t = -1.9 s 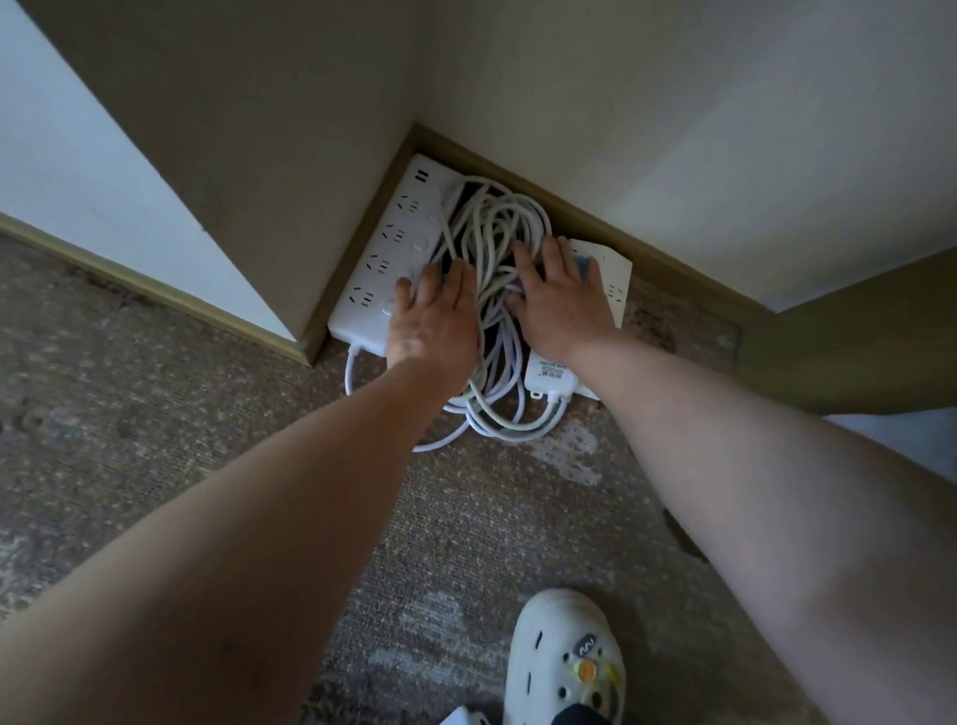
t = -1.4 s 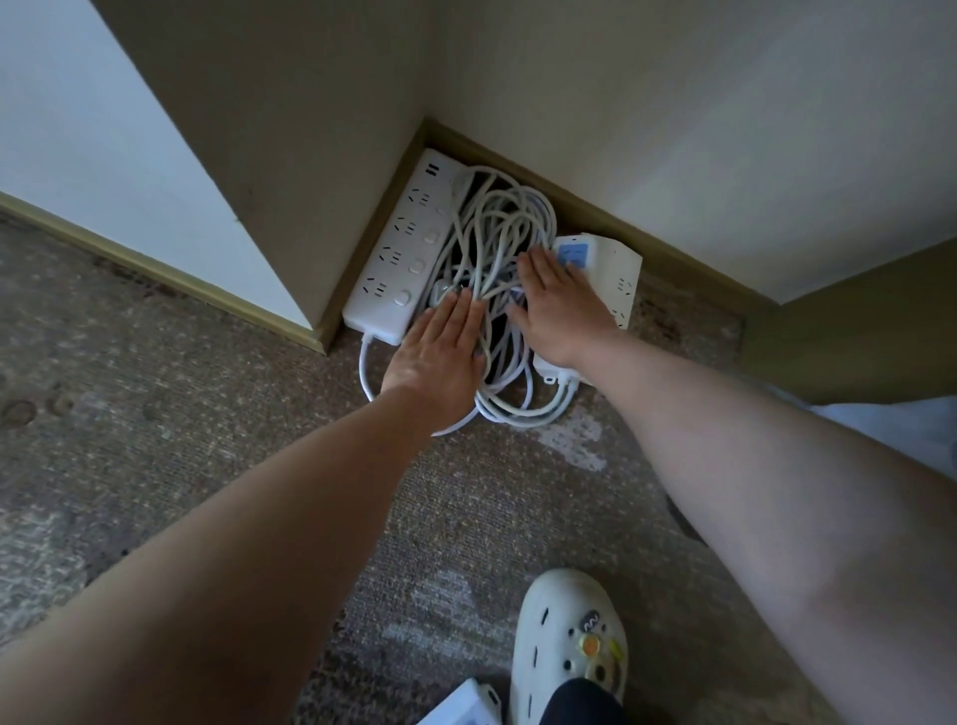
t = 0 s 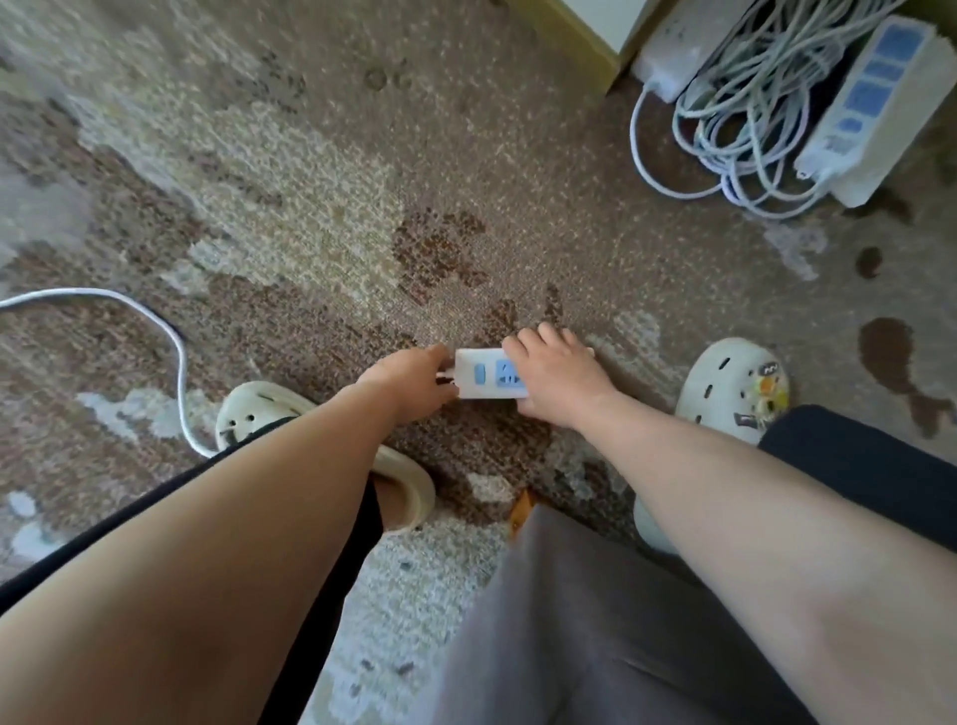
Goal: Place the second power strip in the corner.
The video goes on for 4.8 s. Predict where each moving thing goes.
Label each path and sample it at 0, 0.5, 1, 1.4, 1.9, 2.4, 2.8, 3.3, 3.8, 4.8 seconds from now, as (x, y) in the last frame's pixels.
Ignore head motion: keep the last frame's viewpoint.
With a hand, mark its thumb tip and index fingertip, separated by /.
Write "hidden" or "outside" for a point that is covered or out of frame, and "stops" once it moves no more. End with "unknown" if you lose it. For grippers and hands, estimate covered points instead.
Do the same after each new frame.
white power strip with blue sockets: (516, 374) (631, 55) hidden hidden hidden hidden hidden hidden outside outside
white power strip cable: (173, 335) outside hidden hidden hidden hidden hidden (595, 15) outside (520, 15)
left hand: (453, 383)/(444, 362) outside/(427, 25) unknown
right hand: (526, 398)/(514, 349) (555, 139)/outside unknown

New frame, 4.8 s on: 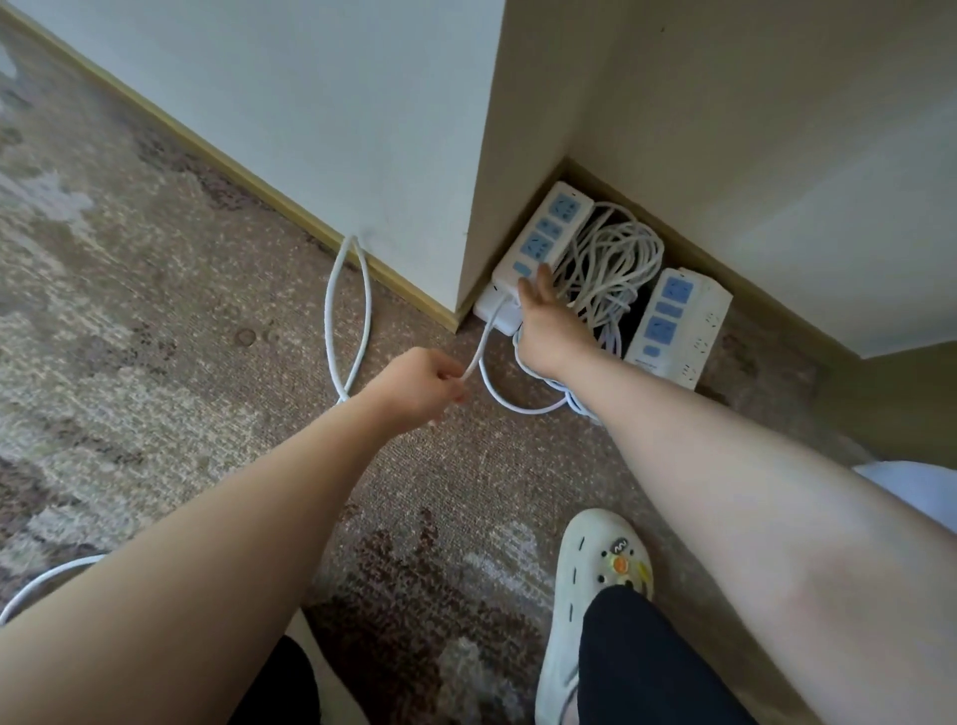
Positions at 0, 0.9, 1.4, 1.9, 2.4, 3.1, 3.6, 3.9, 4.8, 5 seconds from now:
white power strip with blue sockets: (544, 239) (559, 213) stops
white power strip cable: (344, 321) (378, 346) (309, 320) (239, 244) (276, 217) (430, 287) (465, 295) (446, 339) (465, 315) (477, 317)
left hand: (456, 382)/(465, 393) (387, 346)/(370, 364) (314, 306)/(300, 341) (122, 291)/(161, 345) (98, 310)/(148, 354) (419, 360)/(436, 396) (350, 421)/(364, 447) (391, 441)/(386, 469) (296, 433)/(304, 458) (299, 481)/(321, 488)
right hand: (545, 333)/(525, 274) (479, 325)/(480, 340) (427, 309)/(426, 301) (474, 259)/(472, 298) (530, 206)/(504, 241) (457, 262)/(422, 285) (468, 232)/(427, 243) (413, 243)/(378, 287) (462, 256)/(439, 258) (464, 235)/(442, 236)

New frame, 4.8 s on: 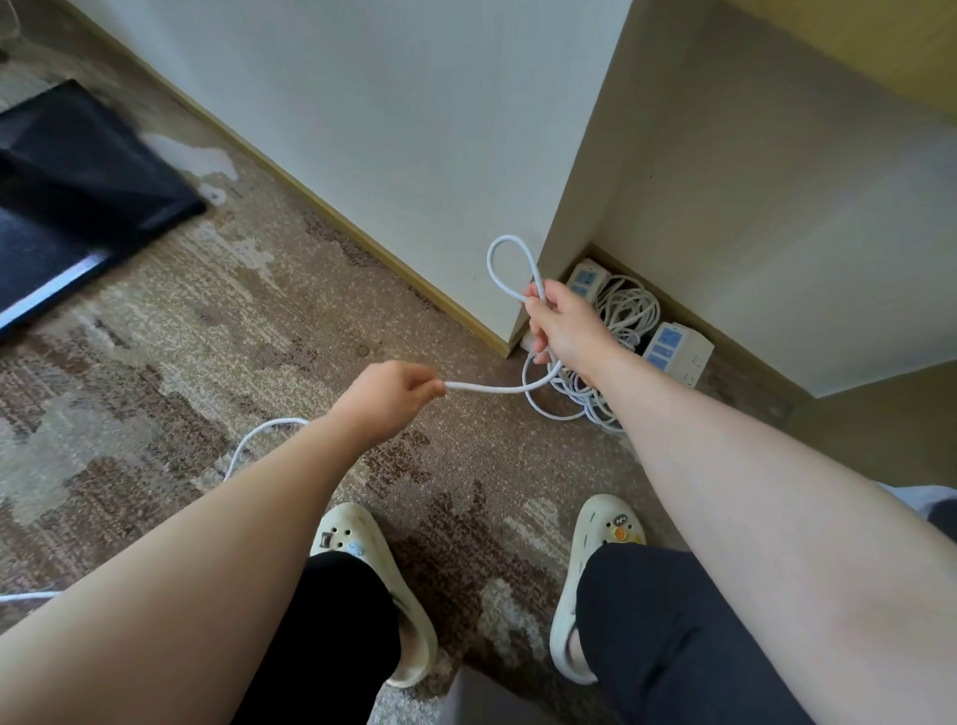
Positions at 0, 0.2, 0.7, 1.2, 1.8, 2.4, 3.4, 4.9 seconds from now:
white power strip cable: (531, 329) (536, 331) (532, 342) (554, 340) (528, 342) (528, 331) (520, 292) (536, 317)
left hand: (442, 382)/(442, 397) (437, 410)/(444, 420) (308, 423)/(315, 439) (419, 390)/(423, 405) (502, 365)/(497, 382) (440, 352)/(438, 367) (331, 364)/(338, 398) (495, 360)/(504, 382)
right hand: (530, 300)/(520, 300) (532, 290)/(522, 290) (544, 270)/(533, 272) (531, 274)/(534, 293) (506, 292)/(506, 311) (513, 299)/(520, 319) (526, 282)/(550, 313) (521, 274)/(519, 285)

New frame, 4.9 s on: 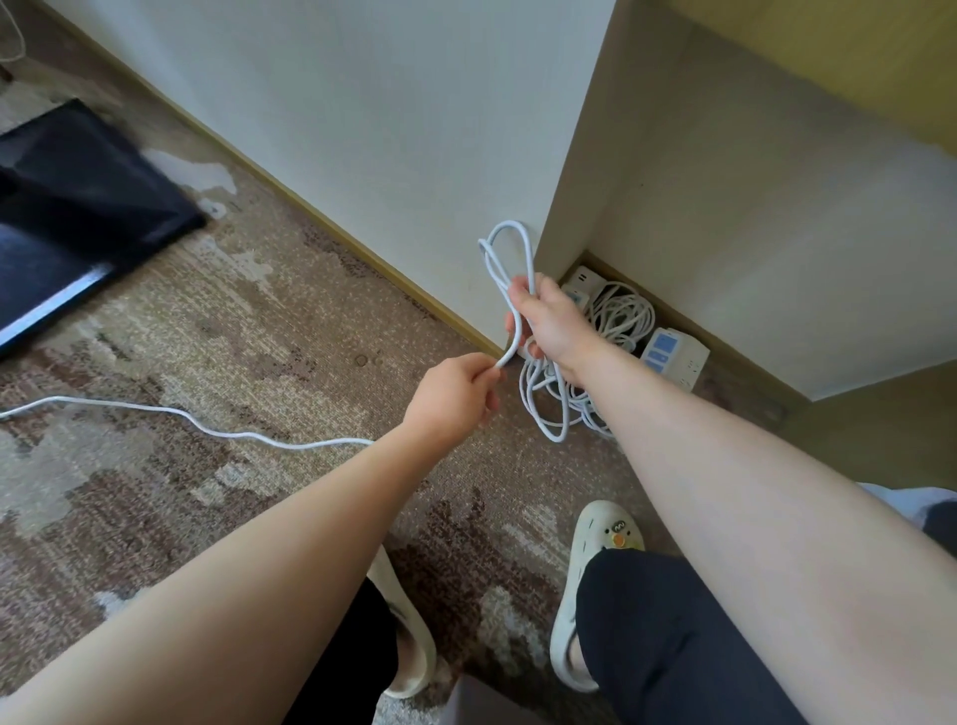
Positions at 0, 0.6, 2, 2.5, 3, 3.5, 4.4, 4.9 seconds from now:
white power strip cable: (528, 326) (536, 328) (542, 324) (554, 316) (521, 348) (520, 353) (522, 338) (547, 312)
left hand: (488, 369)/(497, 390) (490, 409)/(490, 435) (503, 451)/(486, 455) (412, 438)/(402, 451) (490, 372)/(487, 388) (504, 350)/(483, 352) (447, 337)/(429, 356) (411, 307)/(425, 334)
right hand: (513, 284)/(510, 295) (515, 291)/(512, 302) (511, 291)/(520, 310) (528, 283)/(538, 303) (496, 324)/(503, 344) (495, 323)/(501, 344) (490, 325)/(520, 349) (524, 291)/(530, 320)

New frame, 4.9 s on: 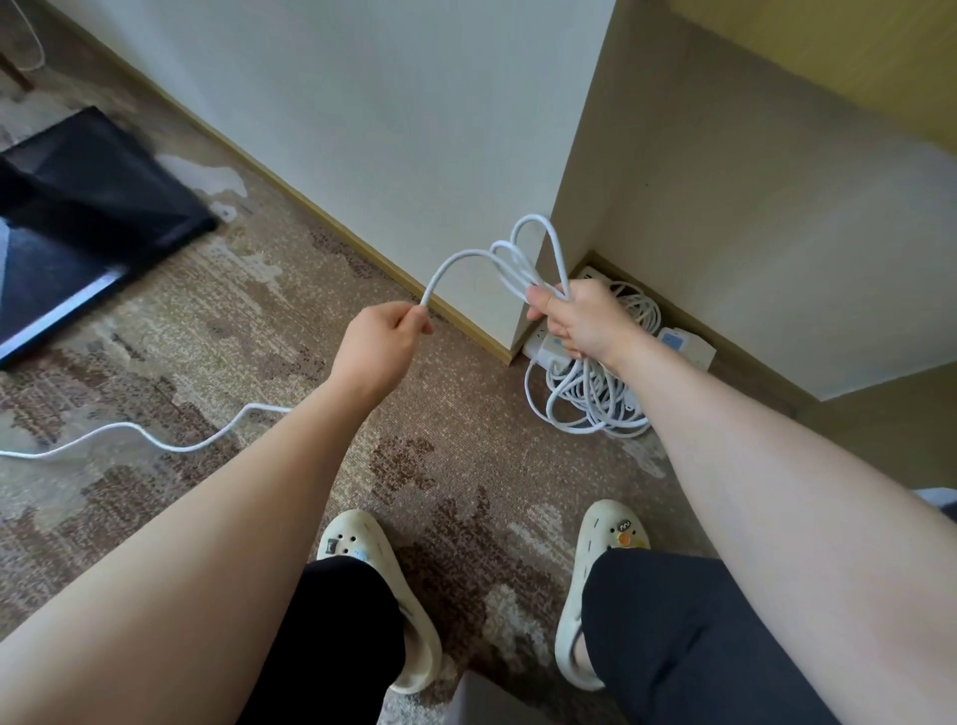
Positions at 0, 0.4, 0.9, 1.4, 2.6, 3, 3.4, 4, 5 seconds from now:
white power strip cable: (550, 311) (566, 294) (538, 298) (544, 305) (545, 301) (546, 298) (556, 295) (579, 298) (540, 341)
left hand: (417, 306)/(430, 333) (369, 380)/(378, 396) (496, 352)/(511, 347) (470, 322)/(491, 309) (487, 396)/(494, 419) (486, 408)/(493, 427) (401, 408)/(399, 428) (406, 428)/(417, 442) (509, 358)/(504, 376)
right hand: (528, 290)/(533, 319) (544, 278)/(553, 308) (518, 276)/(517, 305) (529, 286)/(519, 300) (520, 281)/(527, 312) (526, 279)/(517, 294) (532, 276)/(526, 289) (557, 270)/(557, 283) (503, 333)/(511, 349)

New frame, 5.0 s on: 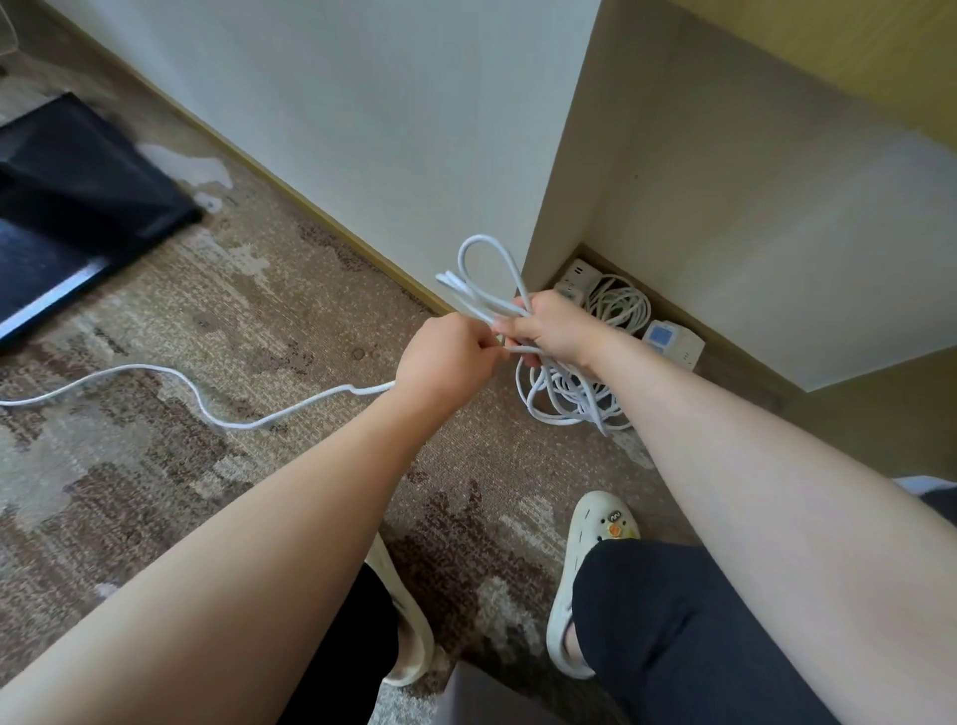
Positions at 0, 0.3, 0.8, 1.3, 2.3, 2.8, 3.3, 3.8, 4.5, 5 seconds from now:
white power strip cable: (531, 332) (533, 329) (533, 333) (529, 343) (559, 298) (565, 295) (551, 293) stops
left hand: (499, 349)/(494, 368) (498, 336)/(480, 346) (460, 301)/(445, 305) (454, 290)/(455, 274) (461, 280)/(477, 286) (410, 337)/(425, 343) (475, 311)/(486, 292) (481, 311)/(496, 282) (521, 341)/(526, 354) (530, 357)/(526, 393)
right hand: (493, 324)/(501, 341) (495, 313)/(510, 331) (483, 326)/(512, 351) (473, 335)/(500, 357) (523, 275)/(538, 303) (534, 264)/(550, 289) (527, 277)/(532, 296) (524, 262)/(534, 294) (523, 286)/(541, 297) (516, 278)/(522, 292)

